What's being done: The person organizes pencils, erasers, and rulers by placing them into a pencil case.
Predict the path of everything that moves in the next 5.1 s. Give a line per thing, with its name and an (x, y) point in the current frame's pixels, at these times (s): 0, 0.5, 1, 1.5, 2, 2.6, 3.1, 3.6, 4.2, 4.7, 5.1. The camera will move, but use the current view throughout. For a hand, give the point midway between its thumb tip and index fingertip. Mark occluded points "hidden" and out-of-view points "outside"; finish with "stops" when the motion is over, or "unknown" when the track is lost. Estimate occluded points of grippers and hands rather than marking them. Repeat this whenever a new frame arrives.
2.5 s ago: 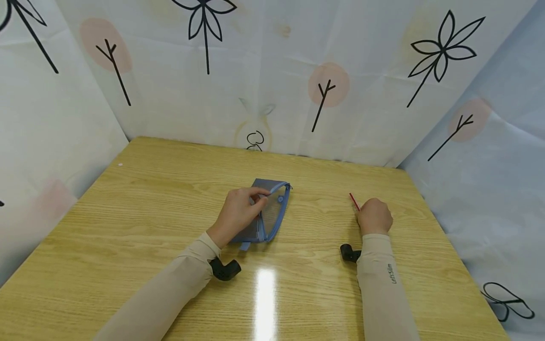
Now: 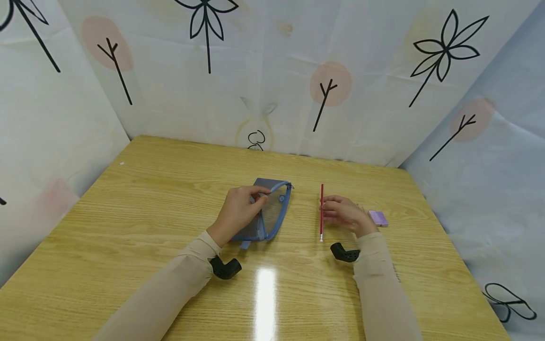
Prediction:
red pencil: (322, 213) (309, 216) (305, 217) (300, 218) (294, 221) (291, 219) (284, 216) stops
left hand: (268, 196) (268, 196) (268, 196) (268, 196) (269, 196) (270, 196) (272, 200) (274, 202) stops
right hand: (321, 205) (308, 209) (303, 208) (298, 208) (291, 212) (288, 210) (283, 205) stops

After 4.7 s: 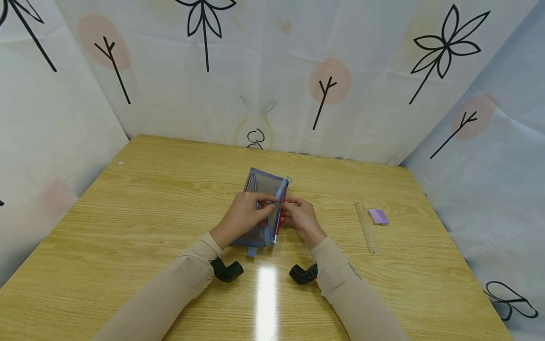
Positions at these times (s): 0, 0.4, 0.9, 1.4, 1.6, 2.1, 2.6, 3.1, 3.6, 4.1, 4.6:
right hand: (280, 203) (280, 202) (279, 203) (277, 205) (276, 205) (270, 207) (270, 207) (300, 199) (365, 213) (369, 226) (364, 226)

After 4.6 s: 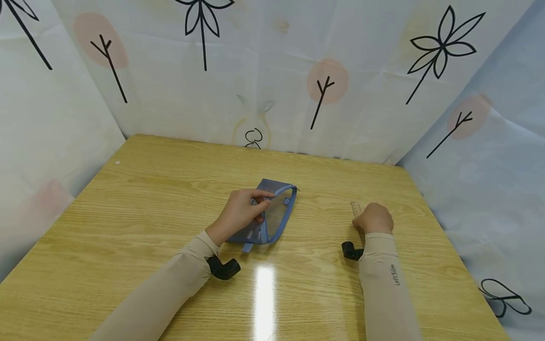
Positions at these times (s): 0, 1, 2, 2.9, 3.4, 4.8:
clear plastic ruler: (360, 224) (352, 222) (335, 215) (308, 219) (301, 222) (282, 218)
right hand: (361, 225) (350, 223) (333, 217) (304, 218) (296, 216) (278, 209)

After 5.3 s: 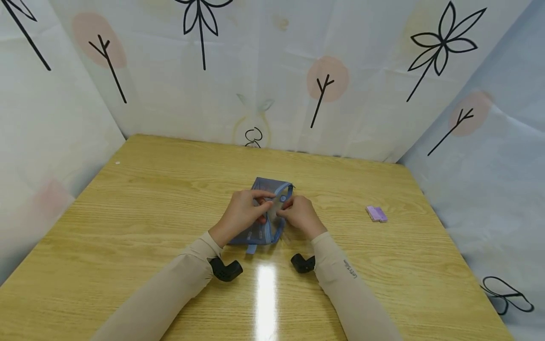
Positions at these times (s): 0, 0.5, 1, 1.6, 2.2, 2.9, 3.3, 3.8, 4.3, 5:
right hand: (278, 212) (277, 215) (278, 208) (276, 207) (272, 210) (288, 196) (342, 186) (373, 204) (378, 214) (380, 216)

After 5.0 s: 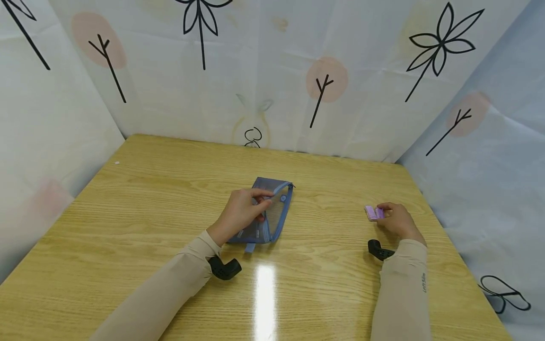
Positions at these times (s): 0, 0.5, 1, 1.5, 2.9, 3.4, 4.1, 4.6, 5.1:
purple eraser: (380, 213) (380, 211) (374, 206) (365, 198) (336, 193) (323, 193) (310, 192) (303, 194) (297, 196)
right hand: (379, 215) (378, 212) (373, 206) (362, 198) (334, 193) (321, 193) (308, 193) (301, 195) (294, 197)

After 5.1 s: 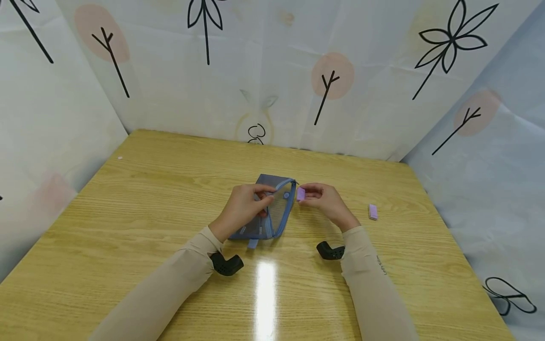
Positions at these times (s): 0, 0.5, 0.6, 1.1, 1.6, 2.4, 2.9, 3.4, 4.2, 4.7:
purple eraser: (301, 194) (293, 197) (290, 199) (281, 205) (275, 210) (273, 213) stops
right hand: (298, 195) (291, 199) (289, 200) (280, 206) (273, 211) (271, 216) (271, 217) (279, 208) (338, 186) (364, 193)

